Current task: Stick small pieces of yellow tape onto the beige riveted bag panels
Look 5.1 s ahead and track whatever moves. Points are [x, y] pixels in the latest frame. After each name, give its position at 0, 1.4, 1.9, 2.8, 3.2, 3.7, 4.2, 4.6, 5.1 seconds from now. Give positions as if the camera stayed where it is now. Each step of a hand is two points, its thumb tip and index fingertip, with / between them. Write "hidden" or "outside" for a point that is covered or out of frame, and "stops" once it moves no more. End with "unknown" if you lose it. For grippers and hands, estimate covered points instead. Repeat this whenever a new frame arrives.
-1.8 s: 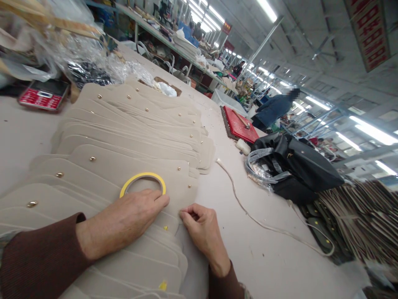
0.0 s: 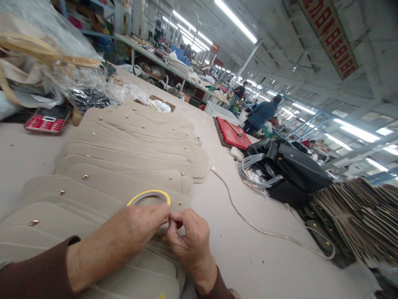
yellow tape roll: [149, 206] [138, 188] [133, 181] [142, 200] [144, 205] [142, 201] [141, 199] [137, 205] [137, 205]
small yellow tape piece: hidden [180, 204] [175, 212] hidden hidden hidden hidden hidden hidden
small yellow tape piece: hidden hidden hidden hidden hidden hidden [183, 205] [166, 204] hidden
left hand: [157, 215]/[162, 224] [145, 202]/[153, 207] [143, 192]/[147, 198] [148, 207]/[161, 209] [153, 215]/[169, 206] unknown
right hand: [178, 221]/[168, 225] [183, 206]/[178, 209] [179, 205]/[177, 207] [180, 203]/[176, 199] [166, 218]/[156, 224] unknown

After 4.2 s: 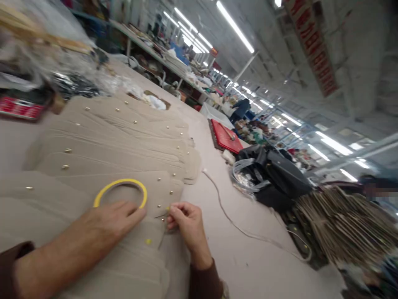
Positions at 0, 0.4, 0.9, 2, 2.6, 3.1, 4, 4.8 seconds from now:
yellow tape roll: [121, 200] [115, 207] [115, 207] [118, 207] [114, 204] [117, 202] [116, 207] [107, 209]
small yellow tape piece: [168, 208] [148, 207] hidden hidden hidden [129, 212] stops
small yellow tape piece: hidden hidden hidden hidden hidden [142, 181] [143, 180] [157, 241]
left hand: [117, 221]/[137, 221] [117, 226]/[130, 228] [114, 226]/[128, 230] [131, 220]/[147, 201] [124, 214]/[130, 224] [118, 217]/[130, 224] [118, 222]/[129, 229] [122, 223]/[128, 231]
right hand: [164, 205]/[166, 210] [158, 209]/[154, 215] [157, 208]/[158, 201] [145, 218]/[134, 218] [149, 216]/[138, 221] [158, 182]/[155, 187] [156, 183]/[151, 187] [163, 183]/[160, 189]

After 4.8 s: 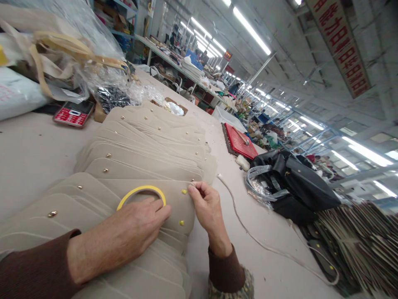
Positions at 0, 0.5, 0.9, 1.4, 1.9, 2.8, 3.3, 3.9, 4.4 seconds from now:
yellow tape roll: [142, 206] [142, 202] [157, 204] [162, 211] [164, 205] [153, 211] [156, 217] [157, 217] [164, 207]
small yellow tape piece: hidden hidden hidden hidden hidden [200, 216] [186, 232] [182, 234] [182, 234]
left hand: [154, 220]/[159, 228] [147, 217]/[152, 227] [163, 218]/[169, 222] [166, 224]/[182, 212] [173, 219]/[174, 232] [156, 231]/[164, 239] [154, 241]/[165, 247] [152, 240]/[164, 248] [161, 227]/[171, 236]
right hand: [189, 187]/[185, 192] [193, 220]/[191, 220] [196, 205]/[195, 205] [181, 227]/[172, 231] [187, 221]/[181, 224] [191, 213]/[193, 217] [183, 235]/[182, 239] [189, 235]/[184, 238] [181, 233]/[176, 234]

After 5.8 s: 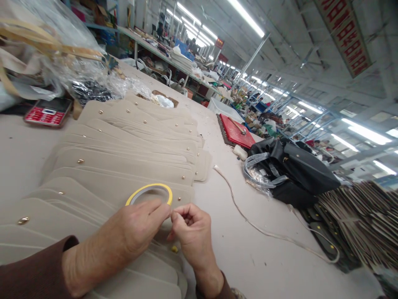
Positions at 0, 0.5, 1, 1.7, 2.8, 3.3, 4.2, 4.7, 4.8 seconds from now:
yellow tape roll: [149, 201] [148, 201] [147, 203] [148, 200] [154, 206] [143, 194] [145, 204] [145, 204] [147, 199]
small yellow tape piece: hidden [174, 198] [174, 200] [170, 222] [170, 222] [170, 222] hidden hidden hidden
left hand: [156, 217]/[161, 229] [150, 219]/[157, 228] [149, 219]/[156, 228] [156, 214]/[164, 222] [161, 217]/[163, 231] [155, 208]/[158, 215] [149, 220]/[157, 230] [152, 220]/[158, 229] [153, 216]/[160, 227]
right hand: [171, 212]/[171, 218] [179, 199]/[178, 205] [182, 200]/[183, 201] [176, 217]/[171, 217] [183, 208]/[183, 213] [185, 204]/[187, 208] [182, 214]/[183, 210] [181, 214]/[176, 218] [180, 218]/[175, 222]

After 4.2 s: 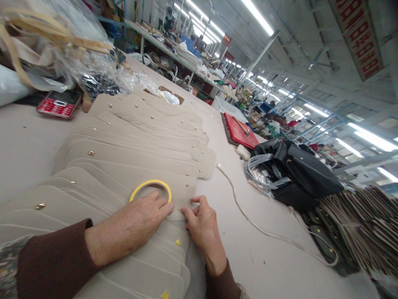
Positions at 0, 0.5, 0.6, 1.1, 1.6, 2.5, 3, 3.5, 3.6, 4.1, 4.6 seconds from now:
yellow tape roll: [150, 198] [151, 198] [153, 193] [158, 198] [152, 195] [153, 194] [153, 194] [154, 194] [155, 195] [152, 196] [148, 182]
small yellow tape piece: hidden hidden hidden hidden hidden [183, 195] [182, 196] [180, 213] stops
left hand: [154, 214]/[161, 223] [157, 213]/[162, 222] [159, 210]/[164, 220] [166, 210]/[183, 197] [162, 205]/[166, 217] [154, 213]/[162, 220] [153, 207]/[161, 217] [165, 206]/[179, 198] [166, 208]/[182, 194] [160, 204]/[163, 217] [155, 195]/[160, 203]
right hand: [185, 210]/[186, 206] [184, 209]/[179, 213] [183, 213]/[178, 217] [181, 212]/[175, 208] [179, 210]/[170, 213] [185, 197]/[184, 196] [185, 197]/[179, 200] [182, 210]/[177, 207] [182, 208]/[176, 202] [179, 214]/[170, 216] [190, 194]/[188, 197]

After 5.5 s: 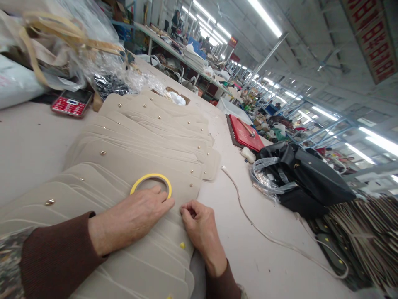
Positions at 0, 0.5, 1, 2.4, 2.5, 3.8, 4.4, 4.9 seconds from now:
yellow tape roll: [151, 193] [151, 192] [162, 194] [155, 190] [156, 190] [150, 173] [156, 184] [153, 188]
small yellow tape piece: hidden hidden hidden [188, 194] [188, 193] [177, 213] hidden hidden
left hand: [154, 208]/[161, 217] [155, 209]/[160, 218] [168, 206]/[183, 204] [156, 206]/[163, 214] [156, 206]/[163, 214] [154, 189]/[160, 195] [162, 198]/[175, 198] [159, 202]/[173, 199]
right hand: [184, 211]/[179, 215] [185, 212]/[180, 215] [184, 209]/[178, 214] [189, 193]/[186, 196] [189, 193]/[185, 196] [189, 189]/[181, 186] [186, 198]/[179, 192] [174, 205]/[166, 209]

